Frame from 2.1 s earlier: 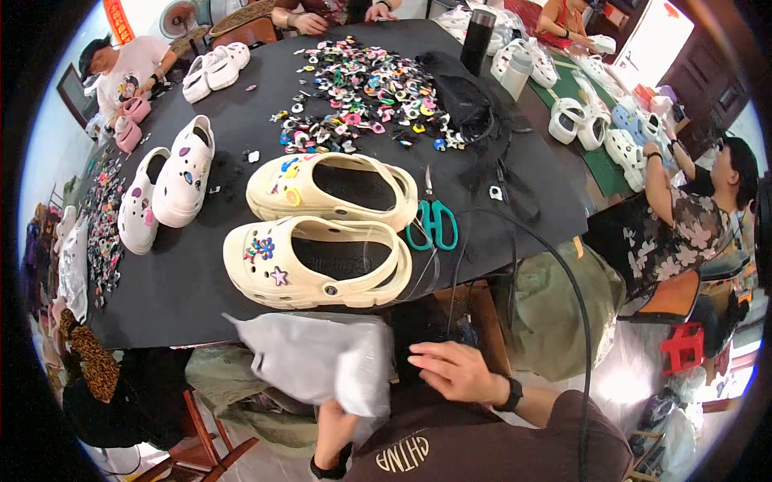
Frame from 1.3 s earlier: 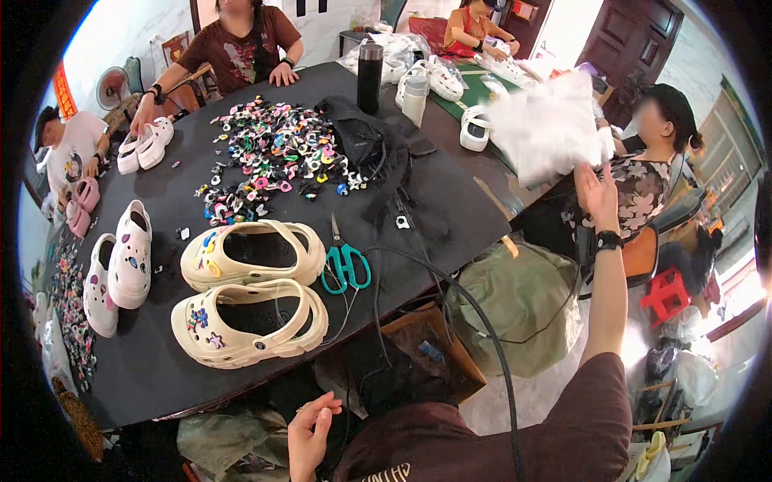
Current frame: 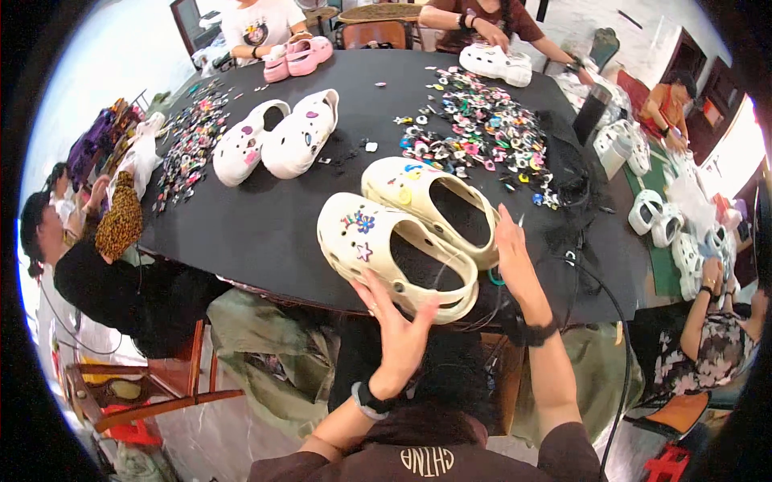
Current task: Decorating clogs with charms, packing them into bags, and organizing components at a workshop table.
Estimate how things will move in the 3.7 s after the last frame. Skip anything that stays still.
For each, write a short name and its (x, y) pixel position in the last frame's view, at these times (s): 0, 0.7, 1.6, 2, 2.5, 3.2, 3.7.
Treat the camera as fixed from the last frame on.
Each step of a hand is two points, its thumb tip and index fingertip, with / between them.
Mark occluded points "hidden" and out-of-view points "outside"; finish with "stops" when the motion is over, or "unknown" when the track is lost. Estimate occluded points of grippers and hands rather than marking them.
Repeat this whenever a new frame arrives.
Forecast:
cream clog with flower and star charms: (396, 255) (354, 248) stops
cream clog with yellow and pink charms: (432, 207) (423, 235) stops
teal-handled scissors: (501, 268) (512, 253) (491, 360) (464, 401) (460, 386) (454, 382) (508, 246)
small plastic tag fastener piece: hidden hidden (416, 330) (417, 356) (382, 387) (381, 393) outside
blue dolphin charm: (410, 166) (422, 178) stops
small blue figure charm: (351, 219) (337, 189) stops
left hand: (433, 297)/(360, 271) (429, 352)/(415, 337) (407, 349)/(403, 330) (393, 364)/(395, 359) (356, 380)/(355, 381) (355, 385)/(354, 385) (352, 476)/(354, 478)
right hand: (498, 229)/(503, 209) (499, 269)/(524, 253) (523, 390)/(468, 348) (503, 419)/(440, 397) (498, 398)/(439, 383) (478, 408)/(432, 374) (497, 282)/(509, 253)

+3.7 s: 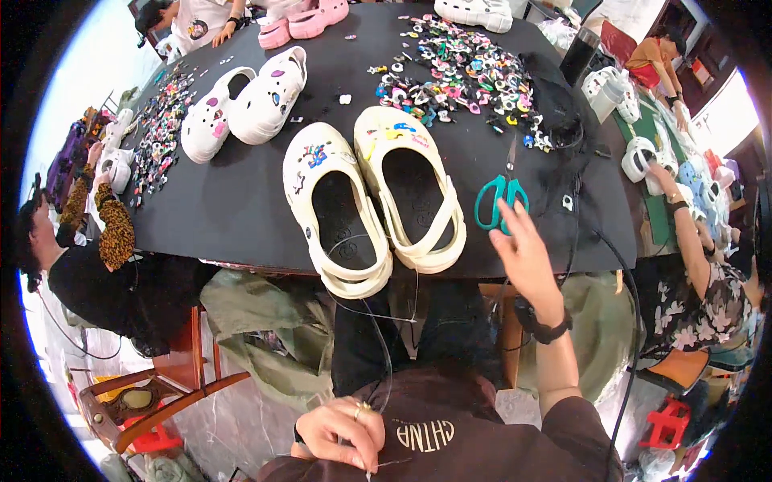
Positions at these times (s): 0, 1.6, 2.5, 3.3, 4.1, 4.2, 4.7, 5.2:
cream clog with yellow and pink charms: (410, 188) (410, 188) (410, 188) (380, 232) (405, 252) (401, 258) (414, 257) (388, 227)
small pale pink charm: hidden hidden hidden (391, 176) (410, 251) (402, 263) hidden hidden
blue dolphin charm: (404, 128) (404, 128) (404, 128) (422, 201) (442, 265) (438, 270) hidden hidden
left hand: (363, 460)/(366, 462) (401, 339)/(407, 335) (335, 264)/(284, 234) (336, 276)/(315, 227) (408, 298)/(407, 271) (409, 303)/(409, 278) (436, 317)/(429, 280) (379, 293)/(385, 292)
right hand: (494, 235)/(505, 203) (508, 359)/(507, 361) (496, 293)/(485, 267) (371, 345)/(395, 281) (462, 267)/(441, 280) (451, 274)/(437, 285) (455, 268)/(452, 296) (460, 262)/(439, 280)

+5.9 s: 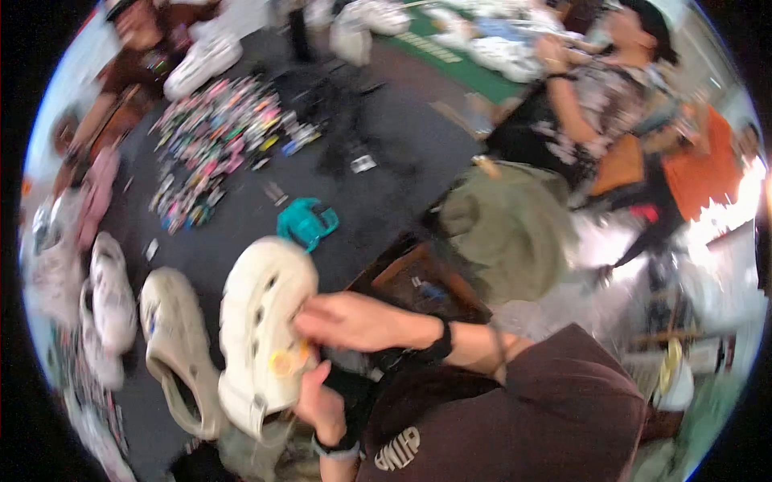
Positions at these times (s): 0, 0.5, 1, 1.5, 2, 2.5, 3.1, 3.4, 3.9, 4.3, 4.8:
cream clog with flower and star charms: (181, 349) (181, 349) (181, 349) (181, 349) (181, 349) (181, 349) (181, 349) (181, 349) (174, 351) (175, 343) (163, 354)
cream clog with yellow and pink charms: (268, 331) (242, 342) (249, 344) (279, 339) (275, 335) (259, 343) (241, 328) (239, 307) (228, 309) stops
small pale pink charm: hidden (321, 315) (291, 321) hidden hidden hidden hidden hidden hidden hidden hidden
blue dolphin charm: hidden (248, 331) (253, 340) (295, 303) hidden hidden (299, 319) (307, 315) hidden hidden hidden
left hand: (320, 367)/(303, 348) (264, 377)/(246, 351) (279, 378)/(266, 351) (346, 348)/(310, 325) (330, 354)/(305, 329) (296, 379)/(276, 349) (211, 381)/(210, 337) (177, 351)/(198, 308) (137, 360)/(154, 339) (138, 329)/(155, 312) (155, 369)/(157, 345)
right hand: (296, 320)/(306, 336) (323, 305)/(327, 325) (288, 310)/(294, 319) (294, 311)/(296, 275) (293, 305)/(283, 277) (284, 311)/(267, 287) (295, 290)/(289, 304) (297, 284)/(289, 291) (298, 310)/(292, 316) (289, 333)/(282, 338) (292, 348)/(287, 351)

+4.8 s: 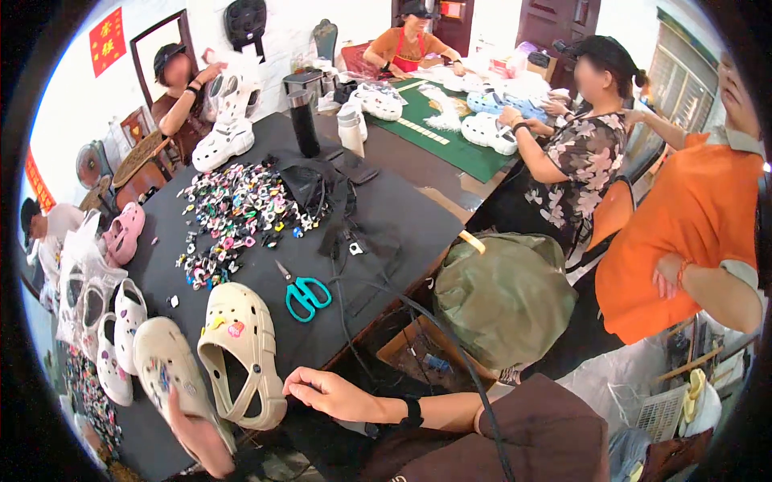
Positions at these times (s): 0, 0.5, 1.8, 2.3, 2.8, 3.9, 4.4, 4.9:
cream clog with flower and star charms: (179, 383) (223, 401) (235, 407) (203, 403) (184, 405) (208, 387) (237, 399) (242, 399)
cream clog with yellow and pink charms: (241, 354) (241, 354) (241, 354) (241, 354) (241, 354) (242, 356) (266, 352) (270, 360)
left hand: (169, 392)/(173, 376) (279, 411)/(257, 396) (269, 419)/(250, 402) (209, 428)/(202, 400) (168, 419)/(167, 398) (211, 431)/(190, 408) (264, 443)/(234, 428) (285, 447)/(247, 435)
right hand: (289, 391)/(286, 395) (269, 373)/(260, 374) (278, 370)/(275, 363) (288, 298)/(278, 309) (277, 258)/(265, 258) (265, 373)/(272, 327) (304, 358)/(290, 317) (338, 385)/(311, 337)

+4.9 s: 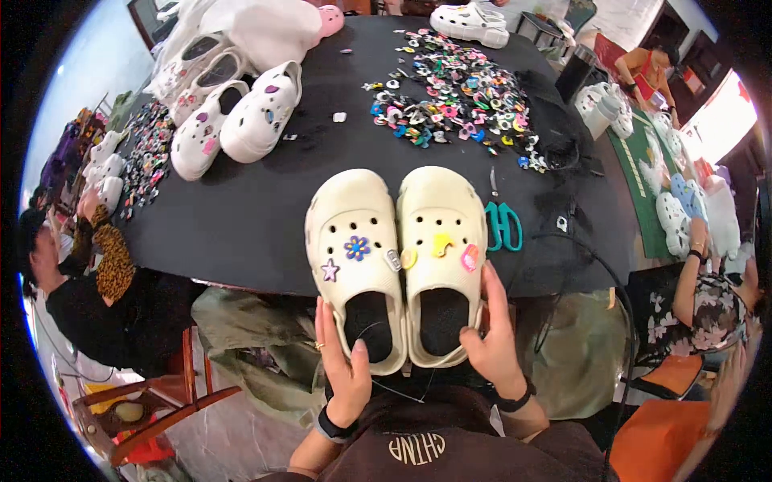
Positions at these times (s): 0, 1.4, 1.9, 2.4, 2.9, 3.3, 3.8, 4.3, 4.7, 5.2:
cream clog with flower and star charms: (356, 268) (373, 332) (530, 374) (652, 309) (645, 224) (639, 181) (631, 174) stops
cream clog with yellow and pink charms: (442, 263) (449, 282) (595, 348) (671, 328) (677, 234) (661, 202) (652, 204) (652, 204) hidden hidden
white clog with purple and blue charms: (261, 112) (261, 112) (261, 112) (261, 112) (261, 112) (261, 112) (261, 112) (264, 112) (233, 135) (270, 223)
white clog with pink and purple charms: (205, 131) (205, 131) (205, 131) (205, 131) (205, 131) (205, 131) (205, 131) (205, 131) (202, 116) (252, 136)
left hand: (355, 344)/(325, 305) (335, 375)/(314, 346) (373, 238)/(370, 212) (365, 232)/(358, 215) (355, 235)/(351, 217) unknown
right hand: (467, 328)/(485, 268) (445, 352)/(454, 310) (567, 386)/(584, 362) (654, 327)/(649, 327) (658, 228)/(663, 233) (661, 195)/(658, 186) (606, 305)/(604, 298) (550, 319)/(544, 314) (547, 336)/(541, 331) (545, 331)/(539, 325)

